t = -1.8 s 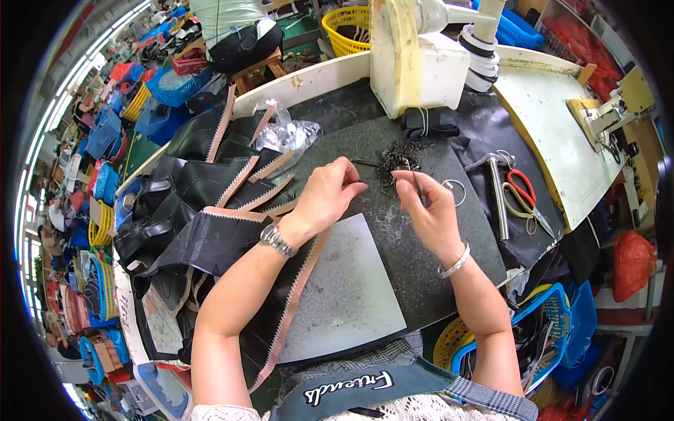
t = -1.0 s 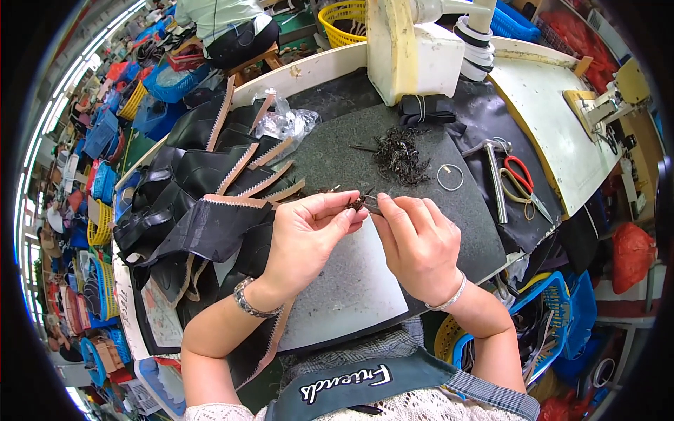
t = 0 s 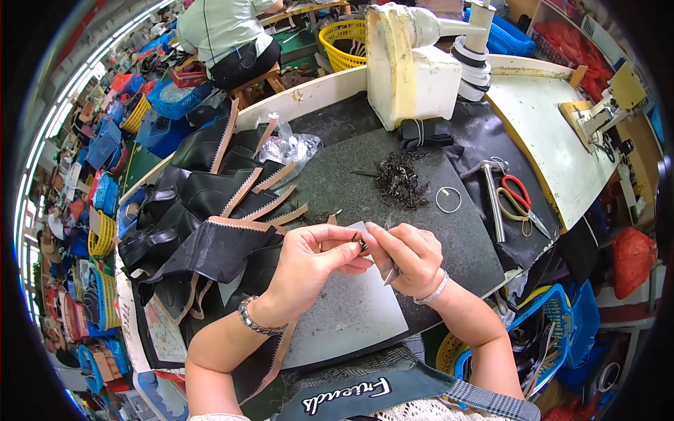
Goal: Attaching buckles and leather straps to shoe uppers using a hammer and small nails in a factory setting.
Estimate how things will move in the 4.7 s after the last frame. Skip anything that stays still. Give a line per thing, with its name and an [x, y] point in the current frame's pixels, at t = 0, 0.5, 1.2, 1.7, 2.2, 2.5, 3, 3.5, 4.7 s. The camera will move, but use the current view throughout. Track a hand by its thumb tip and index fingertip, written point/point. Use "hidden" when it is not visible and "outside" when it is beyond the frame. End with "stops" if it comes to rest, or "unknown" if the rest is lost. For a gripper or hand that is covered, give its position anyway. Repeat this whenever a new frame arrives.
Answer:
small metal thread snips: [393, 273] [407, 246] [407, 287] [428, 185] [399, 205] [380, 218] [381, 235] [402, 233] [408, 246]
small buckle with black strap: [360, 243] [354, 242] [372, 274] [398, 176] hidden hidden hidden hidden hidden
small buckle with black strap: hidden hidden hidden hidden [337, 198] [356, 212] [355, 226] [356, 226] [365, 239]
left hand: [356, 244]/[365, 233] [348, 239]/[362, 217] [367, 269]/[369, 265] [322, 212]/[317, 196] [334, 202]/[332, 195] [349, 217]/[353, 207] [349, 230]/[353, 223] [346, 230]/[352, 222] [360, 236]/[365, 228]
right hand: [366, 238]/[366, 224] [369, 250]/[371, 208] [377, 281]/[370, 259] [403, 174]/[406, 169] [402, 193]/[408, 177] [379, 223]/[380, 203] [374, 235]/[378, 214] [400, 206]/[377, 210] [373, 250]/[376, 226]

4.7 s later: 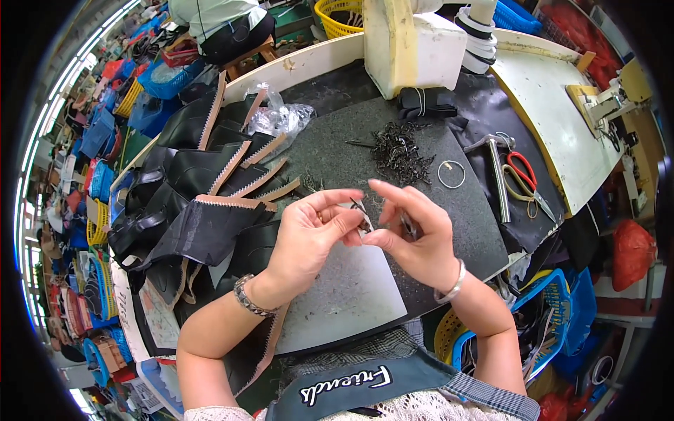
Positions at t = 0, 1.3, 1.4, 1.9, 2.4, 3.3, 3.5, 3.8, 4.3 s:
small metal thread snips: [409, 225] [393, 175] [392, 171] [370, 194] [415, 208] [407, 224] [409, 240] [413, 260] [432, 163]
small buckle with black strap: hidden hidden [328, 164] [351, 190] [360, 209] [355, 223] [368, 235] [379, 261] hidden
left hand: [355, 213]/[361, 203] [313, 155]/[314, 150] [319, 162]/[324, 158] [343, 199]/[344, 193] [344, 214]/[348, 212] [349, 216]/[364, 193] [362, 238]/[365, 228] [378, 245]/[379, 242] [323, 165]/[315, 157]
right hand: [370, 228]/[374, 202] [405, 164]/[417, 141] [386, 183]/[393, 148] [375, 203]/[382, 190] [364, 221]/[374, 171] [364, 227]/[366, 189] [372, 246]/[364, 217] [377, 244]/[373, 239] [405, 153]/[414, 135]

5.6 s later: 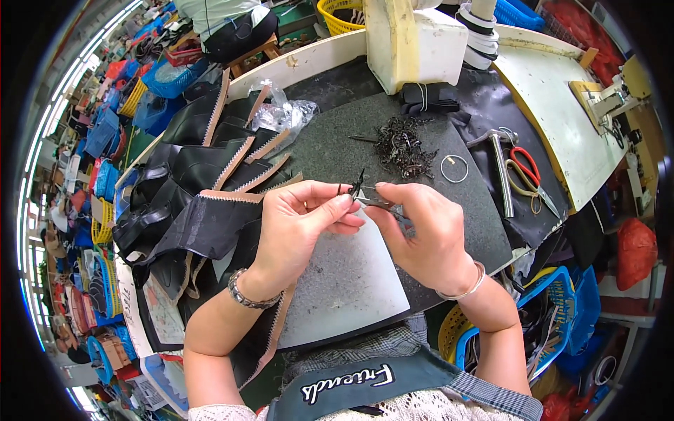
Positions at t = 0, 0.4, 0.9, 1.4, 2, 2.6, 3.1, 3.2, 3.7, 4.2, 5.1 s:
small metal thread snips: [385, 204] [379, 197] [403, 224] [409, 228] [416, 233] [418, 165] [417, 179] [398, 190] [384, 211] [372, 199] [415, 236]
small buckle with black strap: [355, 188] [352, 191] [356, 212] [355, 193] [373, 253] hidden hidden hidden hidden hidden hidden
small buckle with black strap: hidden hidden hidden hidden hidden hidden [333, 153] [345, 172] [342, 195] [352, 197] [361, 192]
left hand: [346, 199]/[353, 194] [351, 205]/[355, 195] [357, 219]/[368, 214] [348, 202]/[358, 189] [381, 243]/[385, 244] [301, 173]/[302, 168] [332, 163]/[331, 156] [344, 173]/[347, 165] [336, 199]/[339, 194] [342, 205]/[342, 203] [346, 205]/[357, 192]
right hand: [374, 207]/[384, 192] [372, 202]/[380, 188] [366, 213]/[368, 186] [373, 208]/[380, 196] [376, 242]/[378, 235] [397, 160]/[399, 140] [385, 177]/[389, 164] [367, 192]/[366, 181] [365, 221]/[381, 192] [370, 207]/[382, 193] [367, 216]/[373, 200]

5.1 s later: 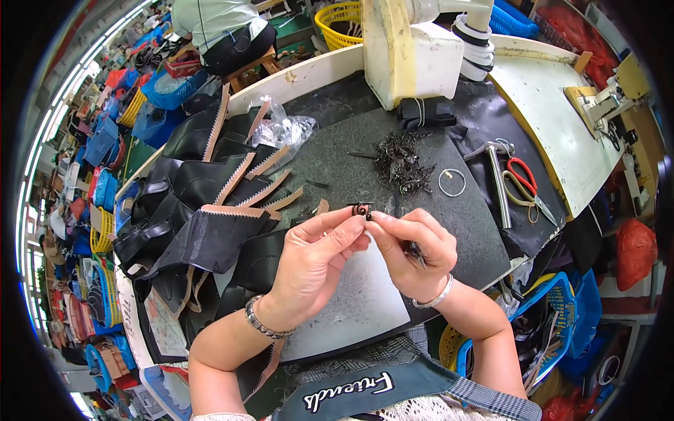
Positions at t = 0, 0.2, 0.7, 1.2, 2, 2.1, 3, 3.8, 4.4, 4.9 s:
small metal thread snips: [414, 252] [416, 239] [420, 254] [432, 177] [402, 207] [405, 208] [368, 226] [408, 228] [408, 256] [412, 246]
small buckle with black strap: [361, 209] [360, 232] [377, 270] [399, 166] hidden hidden hidden hidden hidden hidden
small buckle with black strap: hidden hidden hidden [312, 212] [312, 212] [349, 191] [353, 221] [356, 230] [363, 214] [353, 240]
black leather boot upper with tan edge: [256, 279] [256, 279] [256, 279] [247, 295] [246, 288] stops
left hand: [348, 222]/[358, 209] [350, 227]/[364, 220] [378, 255]/[386, 254] [275, 220]/[278, 190] [324, 197]/[327, 182] [344, 189]/[346, 174] [343, 229]/[351, 214] [346, 242]/[356, 226] [350, 230]/[361, 216] [341, 234]/[356, 225]
right hand: [367, 233]/[373, 218] [368, 245]/[373, 199] [378, 265]/[386, 256] [406, 169]/[408, 163] [381, 210]/[389, 188] [387, 209]/[396, 187] [378, 237]/[375, 213] [370, 231]/[379, 192] [371, 229]/[376, 222] [367, 256]/[371, 213]

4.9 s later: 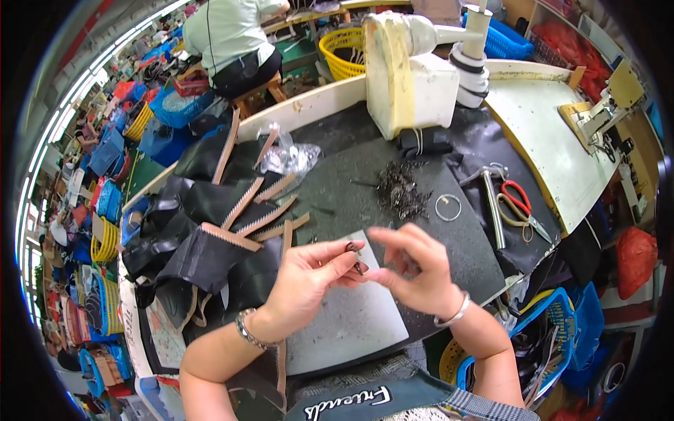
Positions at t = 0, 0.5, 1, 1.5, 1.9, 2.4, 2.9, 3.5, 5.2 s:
small metal thread snips: [411, 263] [409, 290] [431, 197] [404, 243] [375, 255] [374, 258] [366, 249] [371, 250] [395, 278]
small buckle with black strap: [356, 258] [371, 302] [412, 184] hidden hidden hidden hidden hidden hidden
small buckle with black strap: [310, 237] [310, 237] [336, 248] [362, 258] [353, 250] [356, 248] [352, 241] [349, 242] [355, 248]
left hand: [345, 252]/[358, 244] [369, 290]/[370, 293] [318, 243]/[312, 232] [353, 266]/[355, 258] [343, 259]/[348, 248] [348, 258]/[352, 246] [345, 254]/[346, 242] [343, 250]/[345, 242] [350, 254]/[359, 246]
right hand: [368, 273]/[372, 232] [376, 291]/[371, 287] [409, 190]/[412, 177] [368, 250]/[371, 233] [378, 263]/[379, 246] [372, 266]/[379, 245] [365, 259]/[374, 234] [372, 260]/[377, 240] [362, 264]/[371, 258]

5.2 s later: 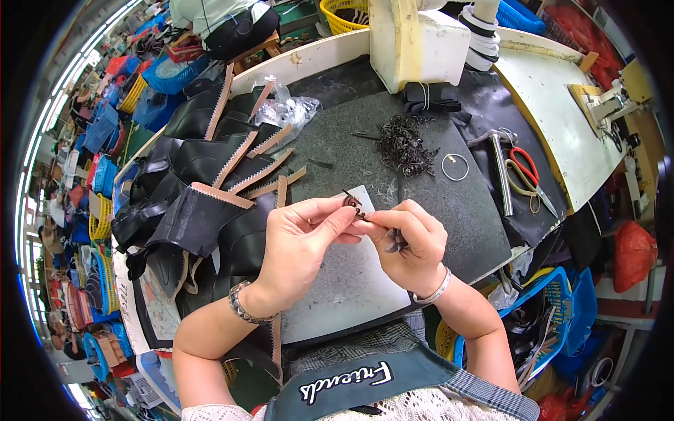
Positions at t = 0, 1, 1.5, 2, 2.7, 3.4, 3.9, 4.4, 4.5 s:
small metal thread snips: [398, 241] [412, 235] [413, 157] [442, 174] [346, 244] [345, 253] [346, 271] [340, 279] [331, 279]
small buckle with black strap: [355, 206] [369, 247] [395, 183] [403, 184] [307, 272] [310, 273] [310, 270] stops
black leather boot upper with tan edge: [244, 263] [244, 263] [246, 276] [180, 268] [289, 287] [280, 284] stops
left hand: [349, 213]/[359, 204] [353, 275]/[357, 252] [278, 336]/[254, 297] [121, 367]/[95, 315] [280, 309]/[279, 287] [294, 286]/[290, 273] [293, 288]/[294, 275] [292, 287]/[293, 275] [290, 284]/[290, 272]
right hand: [362, 224]/[373, 217] [370, 236]/[378, 234] [386, 157]/[390, 164] [412, 179]/[407, 169] [322, 268]/[321, 264] [325, 266]/[324, 260] [331, 273]/[318, 258] [336, 272]/[316, 259] [335, 273]/[306, 261]

